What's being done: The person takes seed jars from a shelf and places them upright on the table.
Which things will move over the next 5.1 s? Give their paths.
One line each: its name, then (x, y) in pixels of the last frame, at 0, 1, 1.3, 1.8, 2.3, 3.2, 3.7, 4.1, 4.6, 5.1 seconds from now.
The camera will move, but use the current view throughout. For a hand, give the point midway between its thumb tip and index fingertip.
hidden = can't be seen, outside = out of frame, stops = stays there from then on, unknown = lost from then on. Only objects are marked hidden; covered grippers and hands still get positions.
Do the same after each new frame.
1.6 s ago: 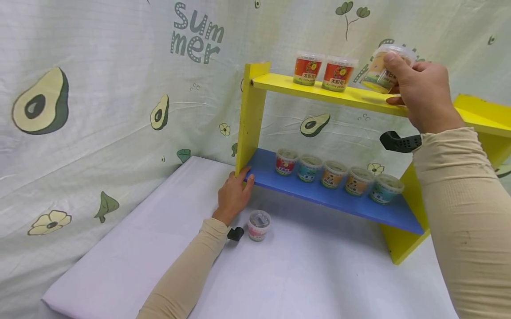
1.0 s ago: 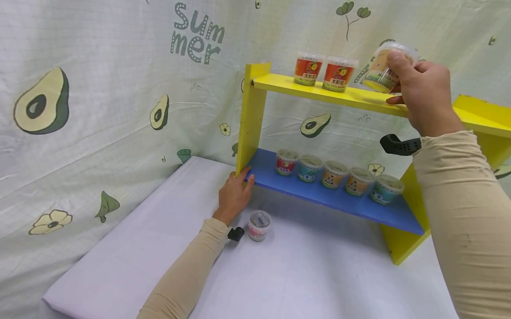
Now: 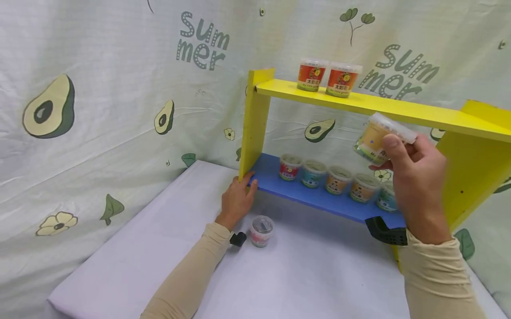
seed jar with pale orange label: (382, 139) (320, 196) (308, 205) (304, 211) (293, 218) (288, 230) stops
right hand: (391, 133) (326, 196) (315, 201) (308, 209) (296, 218) (292, 229) (290, 231) (290, 230) (290, 232) (304, 226)

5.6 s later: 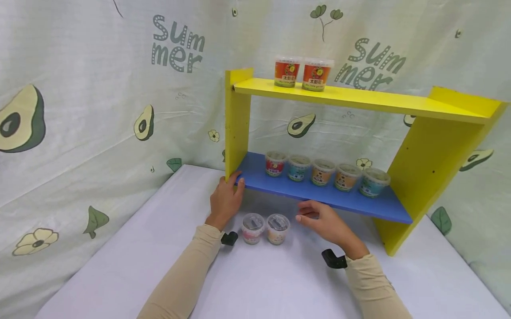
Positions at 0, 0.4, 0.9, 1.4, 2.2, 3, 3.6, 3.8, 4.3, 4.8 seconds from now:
right hand: (299, 214) (304, 208) (312, 190) (330, 155) (367, 71) (346, 55) (324, 62) (319, 63) (323, 62) (326, 60)

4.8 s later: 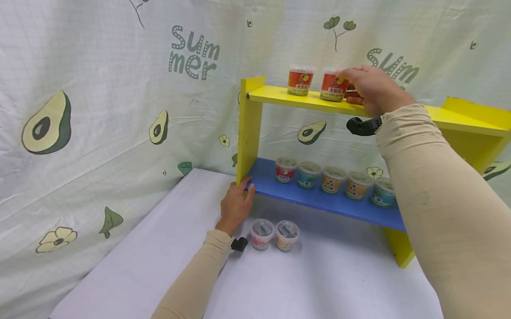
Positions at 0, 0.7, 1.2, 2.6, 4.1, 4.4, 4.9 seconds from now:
seed jar with red label: (335, 85) (345, 72) (358, 70) (361, 129) (335, 195) (330, 202) (325, 212)
right hand: (340, 70) (362, 53) (372, 53) (380, 113) (349, 188) (343, 196) (337, 206)

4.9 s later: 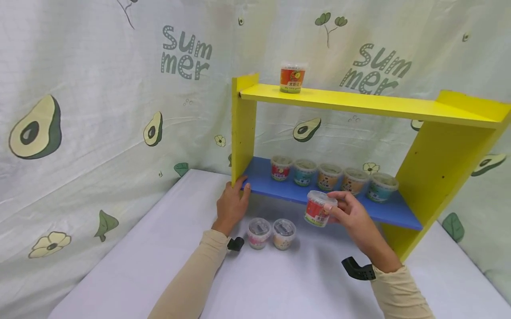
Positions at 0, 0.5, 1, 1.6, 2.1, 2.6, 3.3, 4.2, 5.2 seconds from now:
seed jar with red label: (319, 209) (320, 216) (321, 220) (317, 231) (314, 238) (312, 236) (309, 237) stops
right hand: (331, 202) (330, 208) (330, 212) (323, 225) (319, 231) (315, 229) (311, 232) (325, 225) (346, 156)

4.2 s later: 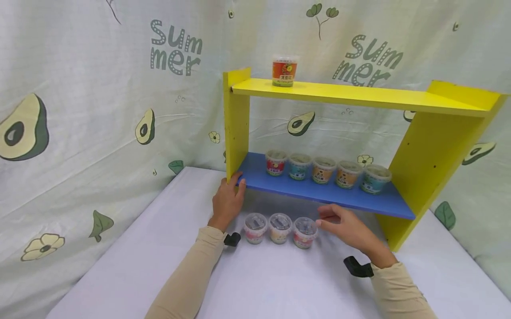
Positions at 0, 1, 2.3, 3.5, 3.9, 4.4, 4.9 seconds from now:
seed jar with red label: (284, 71) (284, 71) (284, 71) (286, 74) (291, 74) (299, 69) (320, 62)
right hand: (320, 218) (339, 149) (322, 58) (288, 59) (294, 58) (302, 52) (327, 44)

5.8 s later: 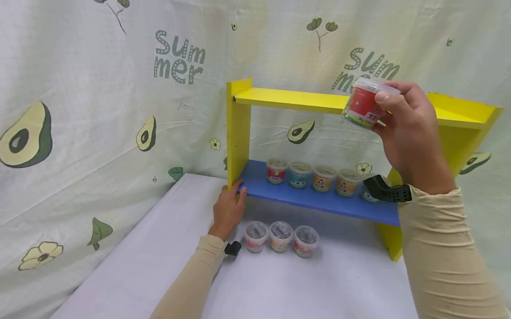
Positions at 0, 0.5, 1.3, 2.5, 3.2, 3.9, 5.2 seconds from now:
seed jar with red label: (368, 103) (363, 147) (356, 186) (355, 201) (353, 213) (346, 230) (331, 244)
right hand: (384, 86) (375, 136) (367, 181) (363, 200) (362, 209) (352, 229) (335, 247)

